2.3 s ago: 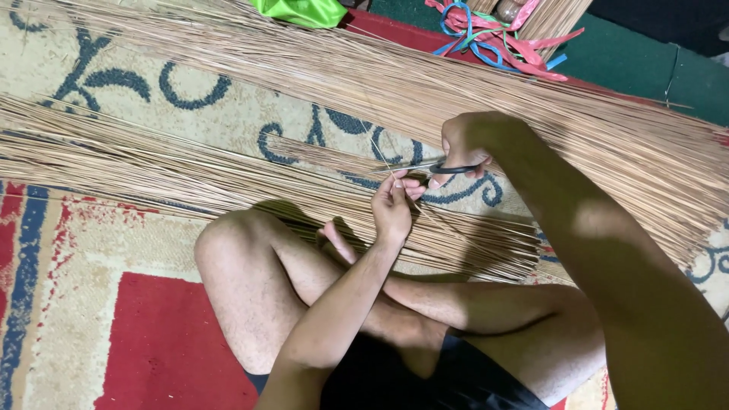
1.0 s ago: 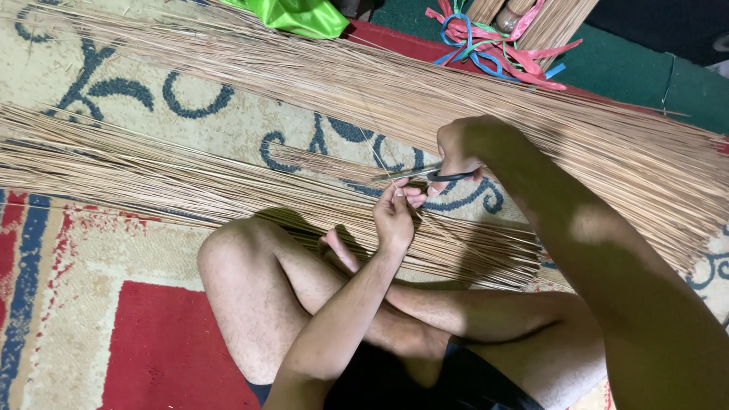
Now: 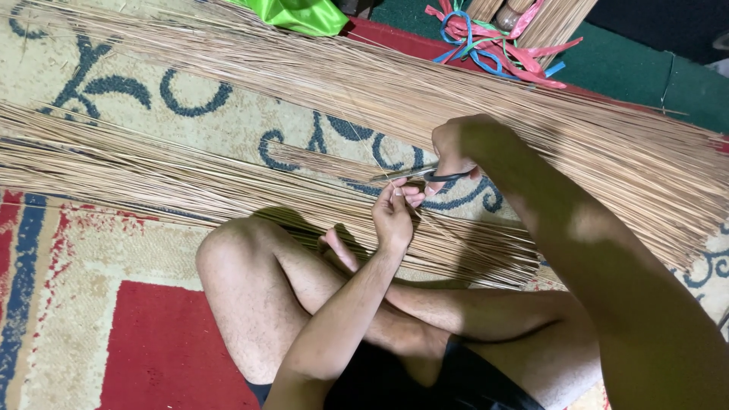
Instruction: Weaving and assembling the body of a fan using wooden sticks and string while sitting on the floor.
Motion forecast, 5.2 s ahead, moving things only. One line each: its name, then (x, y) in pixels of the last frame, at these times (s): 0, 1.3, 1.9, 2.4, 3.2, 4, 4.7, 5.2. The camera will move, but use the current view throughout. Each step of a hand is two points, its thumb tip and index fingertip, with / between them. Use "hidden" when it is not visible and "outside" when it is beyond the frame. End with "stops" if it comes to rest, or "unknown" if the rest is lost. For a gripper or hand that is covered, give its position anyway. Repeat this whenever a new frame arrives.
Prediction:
black-handled scissors: (425, 172) (461, 177) stops
thin wooden stick: (426, 216) (492, 250) (506, 251) (506, 251) (461, 235) hidden hidden hidden
left hand: (393, 191)/(402, 179) (383, 192)/(392, 184) (366, 163)/(374, 155) (373, 183)/(328, 160) (375, 227)/(374, 214) (372, 225)/(379, 216) (371, 211)/(375, 204) (376, 202)/(370, 191)
right hand: (441, 190)/(461, 178) (479, 198)/(483, 188) (471, 240)/(463, 248) (467, 240)/(461, 240) (463, 249)/(457, 247) (449, 229)/(446, 221) (447, 221)/(445, 216) (475, 212)/(482, 203)

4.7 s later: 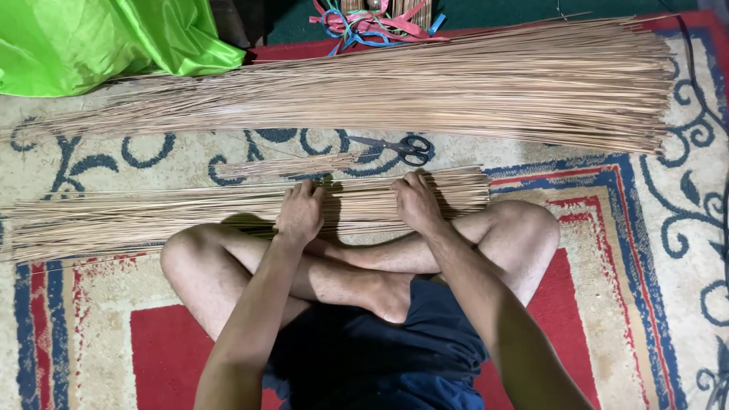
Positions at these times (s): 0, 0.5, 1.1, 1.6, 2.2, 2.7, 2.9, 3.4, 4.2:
left hand: (316, 205)/(318, 199) (321, 197)/(316, 191) (317, 199)/(307, 187) (315, 199)/(304, 195) (288, 172)/(284, 166) (249, 162)/(253, 155) (247, 164)/(241, 151) (209, 170)/(204, 159) (258, 173)/(267, 170)
right hand: (398, 194)/(394, 190) (415, 175)/(419, 164) (456, 165)/(489, 167) (450, 176)/(469, 168) (372, 156)/(378, 136) (311, 111)/(308, 96) (295, 103)/(291, 94) (287, 104)/(285, 93) (295, 103)/(293, 95)

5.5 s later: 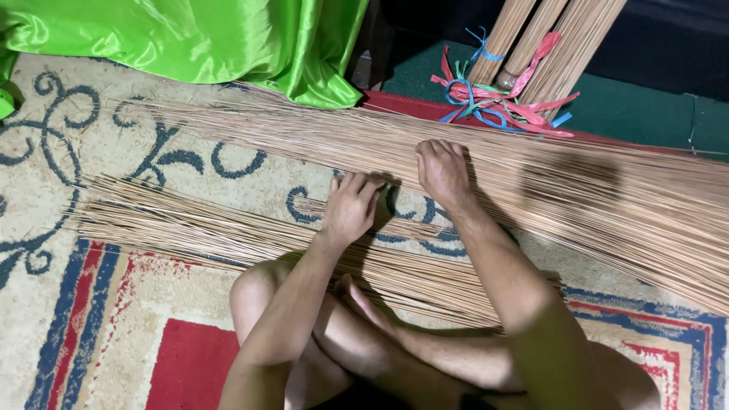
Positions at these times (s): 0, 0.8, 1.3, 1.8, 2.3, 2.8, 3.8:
thin wooden stick: (421, 180) (448, 243) (448, 262) (426, 262) (405, 259) (331, 254) (320, 260)
left hand: (377, 195)/(379, 187) (353, 239)/(351, 236) (361, 260)/(356, 258) (416, 268)/(414, 265) (420, 267)/(419, 269) (408, 253)/(416, 252) (412, 255)/(417, 253)
right hand: (418, 156)/(421, 153) (489, 251)/(484, 245) (493, 268)/(492, 261) (463, 270)/(460, 264) (479, 278)/(475, 272) (574, 289)/(573, 279) (535, 288)/(533, 286)

